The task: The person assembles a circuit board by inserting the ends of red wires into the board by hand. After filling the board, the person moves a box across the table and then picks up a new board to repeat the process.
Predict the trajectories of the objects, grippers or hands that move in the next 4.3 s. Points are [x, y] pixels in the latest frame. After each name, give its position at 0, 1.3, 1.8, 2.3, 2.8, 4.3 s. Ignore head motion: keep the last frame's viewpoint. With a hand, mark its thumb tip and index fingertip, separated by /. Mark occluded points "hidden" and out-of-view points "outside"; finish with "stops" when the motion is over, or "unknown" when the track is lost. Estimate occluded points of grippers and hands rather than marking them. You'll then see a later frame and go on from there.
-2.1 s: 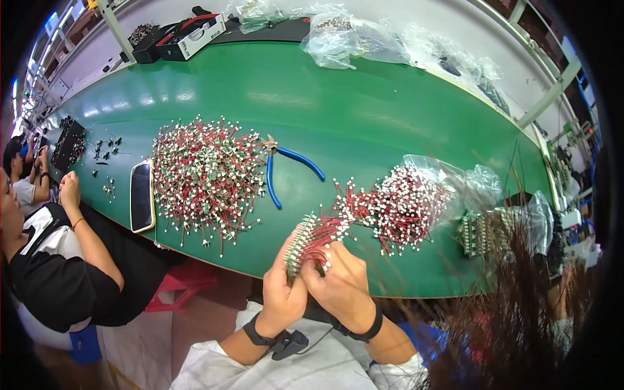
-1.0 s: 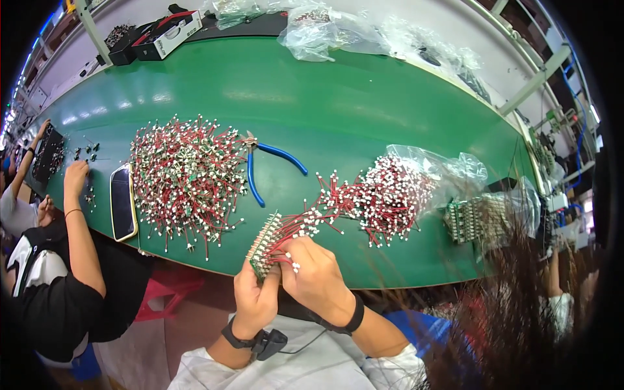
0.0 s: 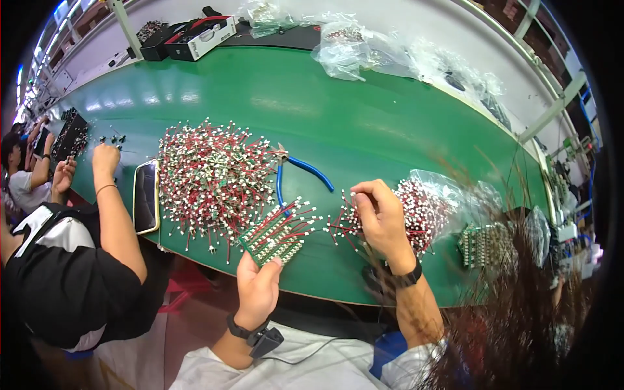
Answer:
green circuit board: [272, 239] [317, 238] [284, 259] [274, 242] [300, 247] [281, 249]
red wire with white plugs: [352, 202] [329, 255] [299, 275] hidden hidden hidden
red wire with white plugs: hidden hidden hidden [347, 243] [315, 264] hidden
left hand: [277, 260]/[271, 232] [318, 258]/[308, 225] [287, 278]/[282, 250] [281, 264]/[274, 232] [307, 267]/[302, 243] [286, 271]/[282, 244]
right hand: [356, 196]/[353, 194] [323, 253]/[323, 249] [308, 271]/[305, 261] [354, 267]/[352, 261] [312, 269]/[315, 264] [366, 250]/[361, 242]

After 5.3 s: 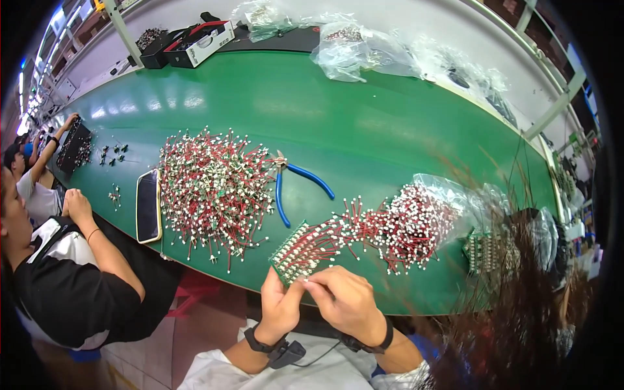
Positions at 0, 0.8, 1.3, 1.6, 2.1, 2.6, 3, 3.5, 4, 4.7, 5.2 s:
green circuit board: [295, 253] [301, 257] [285, 259] [274, 254] [277, 250] [300, 252] [304, 255] [311, 256] stops
red wire with white plugs: [304, 280] [317, 274] [303, 283] [287, 276] hidden hidden hidden hidden hidden hidden hidden
red wire with white plugs: hidden hidden hidden [348, 232] [361, 213] [301, 281] [306, 282] stops
left hand: [302, 277]/[297, 249] [308, 279]/[292, 247] [287, 279]/[283, 249] [281, 273]/[276, 249] [285, 271]/[280, 239] [309, 271]/[299, 244] [315, 273]/[297, 242] [322, 280]/[302, 246] stops
right hand: [308, 285]/[313, 279] [311, 288]/[309, 287] [339, 264]/[343, 263] [364, 235]/[363, 229] [365, 215]/[363, 205] [305, 287]/[307, 280] [309, 284]/[310, 279] [311, 288]/[314, 287] stops

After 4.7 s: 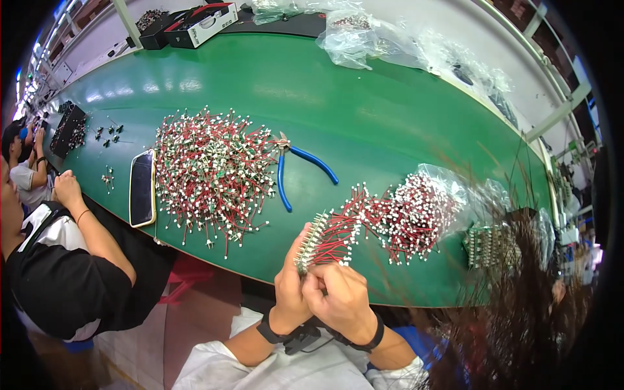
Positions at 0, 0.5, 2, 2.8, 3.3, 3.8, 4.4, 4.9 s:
green circuit board: [312, 243] [313, 243] [319, 245] [261, 249] [285, 255] [293, 266] [301, 271] [302, 273]
red wire with white plugs: [311, 271] [311, 271] [329, 264] hidden hidden hidden hidden hidden
red wire with white plugs: hidden hidden hidden [365, 234] [370, 210] [349, 259] [328, 274] [328, 277]
left hand: [321, 268]/[307, 233] [320, 268]/[305, 232] [315, 264]/[306, 235] [257, 266]/[255, 230] [275, 277]/[285, 221] [264, 264]/[301, 209] [283, 281]/[305, 215] [287, 276]/[308, 217]
right hand: [311, 275]/[314, 275] [312, 275]/[314, 276] [315, 269]/[316, 270] [379, 242]/[372, 233] [372, 213]/[376, 209] [350, 263]/[356, 260] [327, 276]/[333, 270] [329, 275]/[331, 266]

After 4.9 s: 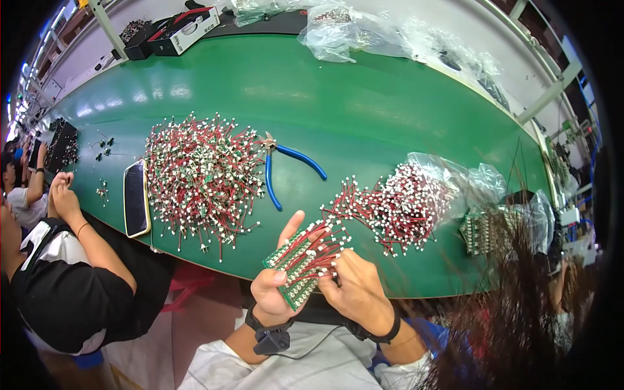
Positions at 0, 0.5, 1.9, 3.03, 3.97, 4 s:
green circuit board: [295, 271] [298, 274] [303, 281] [284, 273] [294, 275] [294, 275]
red wire with white plugs: hidden hidden hidden [364, 240] [318, 279] [318, 279]
left hand: [279, 276]/[298, 214] [286, 281]/[303, 219] [291, 293]/[313, 253] [247, 258]/[289, 220] [289, 288]/[299, 220] [291, 289]/[300, 220]
right hand: [324, 272]/[324, 263] [321, 278]/[321, 270] [290, 313]/[288, 267] [361, 245]/[362, 241] [321, 282]/[329, 284] [321, 283]/[329, 284]

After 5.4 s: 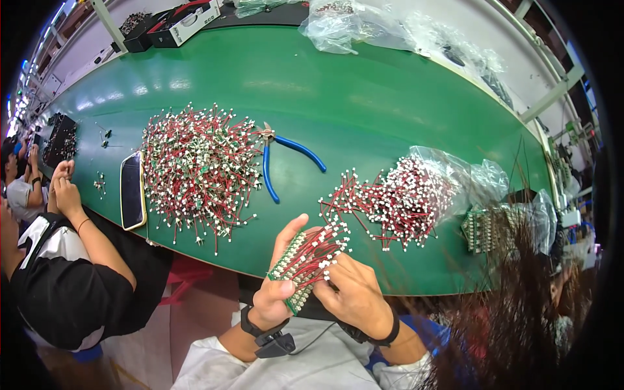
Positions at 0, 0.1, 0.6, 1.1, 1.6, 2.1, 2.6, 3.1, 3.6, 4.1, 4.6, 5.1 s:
green circuit board: [295, 272] [296, 272] [294, 273] [300, 274] [303, 273] [299, 275] [291, 285] [296, 283] [278, 275] [283, 263] [282, 261] [288, 257]
red wire with white plugs: [317, 279] [317, 279] [320, 279] [322, 283] [324, 284] [320, 287] [315, 309] [321, 306] [325, 271] [324, 258] [324, 256] [331, 247]
red wire with white plugs: hidden hidden hidden hidden hidden hidden hidden hidden hidden [375, 233] [388, 202] [366, 234]
left hand: [292, 285]/[303, 217] [292, 285]/[304, 216] [285, 284]/[303, 217] [298, 285]/[313, 219] [311, 288]/[318, 220] [292, 290]/[314, 220] [276, 309]/[315, 227] [286, 306]/[315, 226] [270, 292]/[281, 221] [257, 262]/[280, 209] [259, 264]/[281, 207] [271, 258]/[291, 201]
right hand: [320, 281]/[322, 275] [319, 281]/[323, 276] [321, 279]/[324, 275] [321, 285]/[329, 282] [322, 284]/[320, 278] [325, 286]/[325, 281] [323, 301]/[331, 299] [334, 300]/[329, 292] [358, 266]/[361, 258] [380, 235]/[382, 234] [390, 205]/[391, 199] [366, 241]/[368, 236]

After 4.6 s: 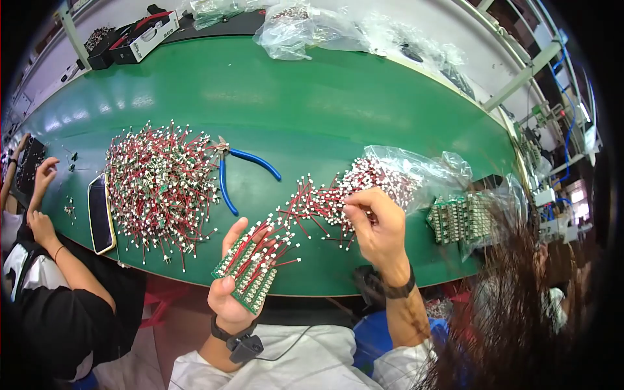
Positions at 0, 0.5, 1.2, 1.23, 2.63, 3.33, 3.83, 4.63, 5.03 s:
green circuit board: [247, 272] [252, 267] [262, 274] [263, 274] [257, 283] [238, 278] [252, 271] [267, 275] [262, 278]
red wire with white plugs: [346, 205] [327, 238] [291, 280] [291, 280] [285, 292] [279, 273] hidden hidden hidden
red wire with white plugs: hidden hidden hidden hidden hidden [344, 241] [286, 281] [289, 284] [284, 288]
left hand: [223, 277]/[242, 219] [234, 270]/[250, 212] [259, 288]/[263, 217] [260, 288]/[263, 217] [244, 301]/[262, 227] [209, 283]/[233, 225] [230, 278]/[248, 217] [274, 294]/[269, 223] [261, 295]/[263, 226]
right hand: [348, 207]/[349, 201] [328, 245]/[329, 240] [293, 278]/[293, 271] [293, 278]/[293, 272] [285, 283]/[288, 280] [351, 247]/[353, 239] [297, 285]/[287, 280] [286, 290]/[282, 272] [287, 286]/[278, 264]

